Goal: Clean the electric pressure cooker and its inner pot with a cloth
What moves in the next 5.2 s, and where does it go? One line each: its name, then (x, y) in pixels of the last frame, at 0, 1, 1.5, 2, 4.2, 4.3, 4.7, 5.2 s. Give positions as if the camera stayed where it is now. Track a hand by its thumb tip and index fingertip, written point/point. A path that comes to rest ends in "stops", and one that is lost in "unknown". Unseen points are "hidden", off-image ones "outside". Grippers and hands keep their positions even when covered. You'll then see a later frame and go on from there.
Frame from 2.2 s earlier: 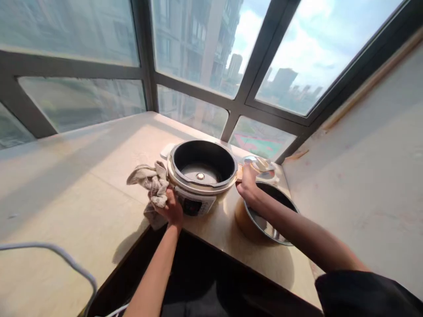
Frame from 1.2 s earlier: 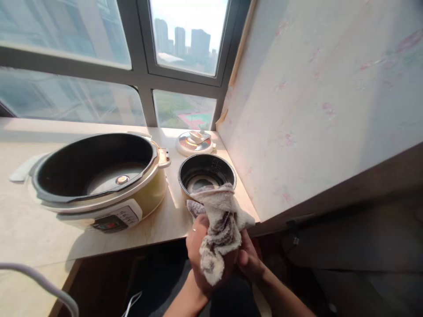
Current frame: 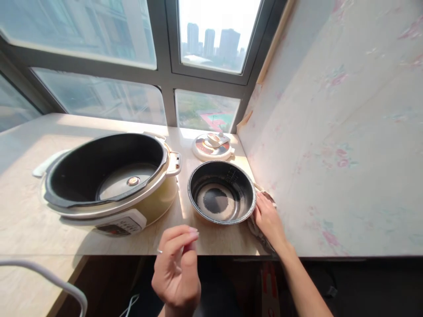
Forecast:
beige cleaning cloth: (266, 220) (255, 213) stops
black inner pot: (221, 194) (237, 192) (158, 112) (20, 125) (88, 171) (117, 168) stops
left hand: (194, 237)/(198, 231) (203, 189)/(191, 175) (81, 108)/(36, 66) outside (66, 186)/(48, 159) (67, 187)/(45, 159) (66, 186)/(45, 157) (68, 190)/(41, 159)
right hand: (255, 203)/(250, 193) (262, 179)/(267, 170) (229, 92)/(225, 72) (110, 113)/(115, 81) unknown

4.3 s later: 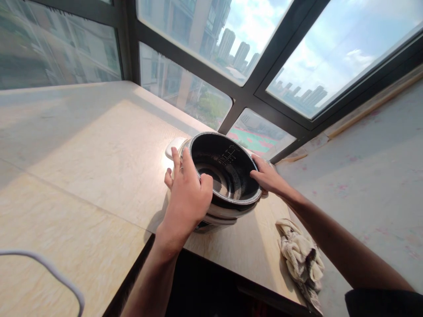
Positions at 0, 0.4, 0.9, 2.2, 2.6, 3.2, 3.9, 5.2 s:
black inner pot: (223, 170) (222, 170) (220, 170) (222, 173) (242, 184) (241, 185) (241, 185) hidden
electric pressure cooker body: (218, 210) (218, 210) (218, 210) (225, 208) (245, 218) (234, 216) (233, 220) (233, 226)
pressure cooker lid with handle: (273, 175) (273, 175) (273, 175) (273, 175) (273, 175) (273, 175) (271, 167) (264, 179)
left hand: (204, 177)/(190, 145) (202, 176)/(192, 144) (200, 179)/(188, 144) (191, 160)/(183, 164) (218, 170)/(208, 167) (211, 171)/(202, 159) (203, 169)/(192, 160) (201, 172)/(193, 159)
right hand: (251, 173)/(244, 161) (249, 174)/(243, 157) (246, 172)/(243, 159) (265, 178)/(257, 177) (281, 187)/(274, 185) (269, 158)/(269, 156) (262, 156)/(264, 158) (245, 154)/(255, 151)

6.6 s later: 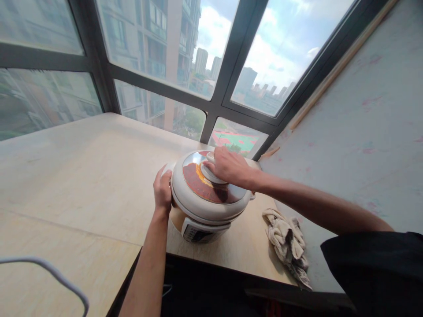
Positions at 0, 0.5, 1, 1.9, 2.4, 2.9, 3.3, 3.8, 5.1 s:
beige cleaning cloth: (288, 242) (288, 242) (288, 242) (288, 242) (288, 242) (281, 243) (275, 235) (258, 214) (265, 225)
left hand: (169, 171)/(169, 165) (169, 171)/(168, 164) (170, 171)/(169, 164) (170, 171)/(171, 165) (162, 172)/(164, 177) (271, 225)/(270, 224) (267, 226)/(268, 221) (256, 225)/(252, 213) (240, 241)/(246, 240)
right hand: (205, 163)/(214, 157) (205, 164)/(214, 159) (205, 166)/(212, 161) (206, 171)/(207, 161) (265, 182)/(256, 164) (271, 220)/(271, 213) (269, 215)/(267, 211) (254, 199)/(253, 198) (261, 213)/(261, 209)

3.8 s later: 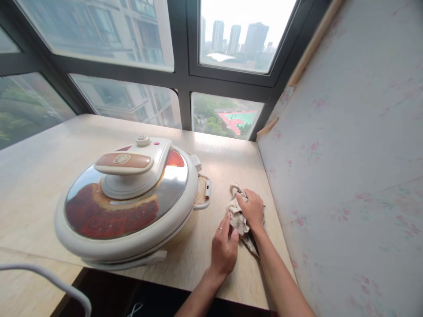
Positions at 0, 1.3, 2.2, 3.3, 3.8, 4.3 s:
beige cleaning cloth: (241, 215) (243, 235) outside (244, 242) (218, 188) (207, 206)
electric pressure cooker body: (139, 247) (139, 247) (139, 247) (139, 247) (150, 246) (152, 242)
left hand: (233, 231)/(231, 214) (205, 257)/(214, 255) outside/(51, 313) (61, 228)/(43, 209) (78, 212)/(54, 201) (78, 215)/(51, 203)
right hand: (239, 194)/(240, 192) (241, 215)/(245, 208) outside/(72, 305) (242, 216)/(245, 206) (216, 181)/(214, 171) (195, 175)/(195, 174)

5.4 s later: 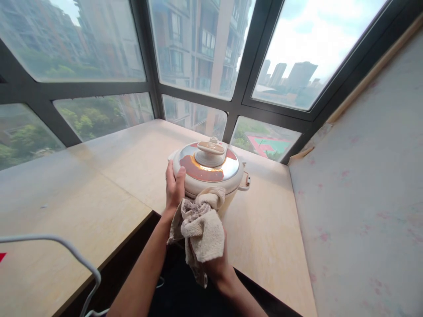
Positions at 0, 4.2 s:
beige cleaning cloth: (200, 231) (191, 187)
left hand: (180, 168)/(173, 160) (209, 200)/(196, 190)
right hand: (185, 233)/(189, 212) (252, 182)/(252, 177)

